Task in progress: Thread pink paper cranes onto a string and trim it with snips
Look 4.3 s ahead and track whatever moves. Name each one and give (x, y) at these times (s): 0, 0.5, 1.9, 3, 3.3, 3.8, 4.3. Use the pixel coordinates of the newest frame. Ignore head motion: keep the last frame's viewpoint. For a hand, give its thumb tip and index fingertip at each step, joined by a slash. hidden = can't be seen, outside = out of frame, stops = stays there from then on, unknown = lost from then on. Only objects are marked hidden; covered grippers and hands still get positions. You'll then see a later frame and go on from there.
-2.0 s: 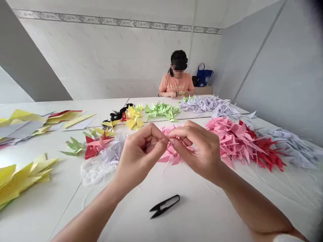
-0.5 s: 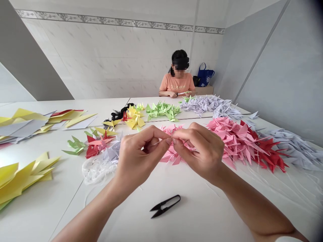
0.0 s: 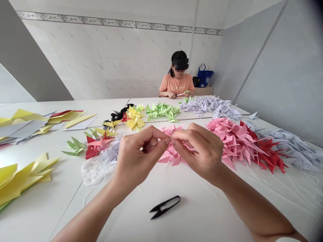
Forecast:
white string: (170, 138) (170, 138) (175, 131) (170, 140) (169, 140) (168, 138) (170, 141)
left hand: (164, 139)/(166, 147) (166, 139)/(167, 147) (158, 140)/(158, 147) (161, 143)/(162, 148) (159, 143)/(160, 148) (163, 142)/(161, 148) (160, 142)/(159, 149)
right hand: (176, 136)/(173, 142) (176, 136)/(173, 142) (189, 115)/(191, 118) (176, 130)/(175, 133) (173, 136)/(174, 137) (171, 140)/(171, 141) (177, 132)/(177, 137)

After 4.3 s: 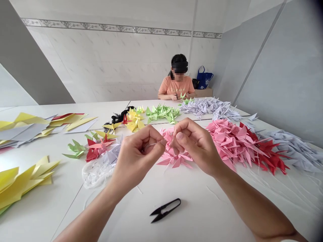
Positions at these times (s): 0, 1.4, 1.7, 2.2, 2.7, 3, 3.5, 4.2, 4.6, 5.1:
left hand: (160, 144)/(159, 151) (164, 145)/(160, 152) (163, 143)/(160, 152) (160, 147)/(161, 157) (157, 147)/(161, 157) (156, 148)/(161, 157) (157, 147)/(160, 157) stops
right hand: (176, 134)/(177, 139) (171, 143)/(172, 147) (172, 142)/(173, 146) (169, 147)/(172, 151) (168, 148)/(173, 150) (169, 147)/(172, 150) (169, 147)/(172, 148) (166, 148)/(171, 152) (172, 143)/(176, 150) (172, 144)/(173, 148)

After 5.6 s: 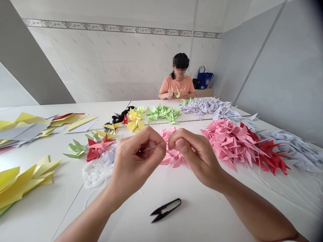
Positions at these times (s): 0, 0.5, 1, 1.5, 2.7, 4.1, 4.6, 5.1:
right hand: (176, 141)/(173, 155) (170, 147)/(177, 156) (179, 133)/(175, 143) (173, 141)/(173, 146) (173, 140)/(173, 140) (167, 149)/(169, 151) stops

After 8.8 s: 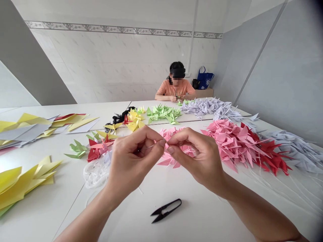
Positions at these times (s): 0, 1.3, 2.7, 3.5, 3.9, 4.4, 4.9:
left hand: (157, 143)/(161, 151) (157, 145)/(162, 151) (159, 142)/(162, 150) (160, 142)/(162, 151) (168, 142)/(165, 152) (165, 139)/(162, 151) (161, 136)/(161, 146)
right hand: (168, 148)/(170, 150) (169, 148)/(170, 149) (169, 147)/(170, 150) (176, 141)/(178, 146) (176, 143)/(174, 149) (208, 133)/(201, 136) outside/(158, 207)

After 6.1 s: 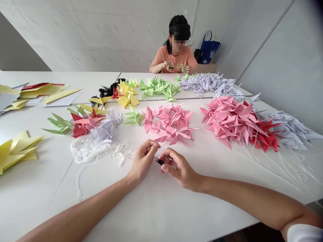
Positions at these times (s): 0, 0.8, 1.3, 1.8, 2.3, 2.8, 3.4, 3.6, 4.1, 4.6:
black thread snips: (160, 162) (170, 149) stops
right hand: (161, 166)/(160, 162) (170, 148)/(166, 150) stops

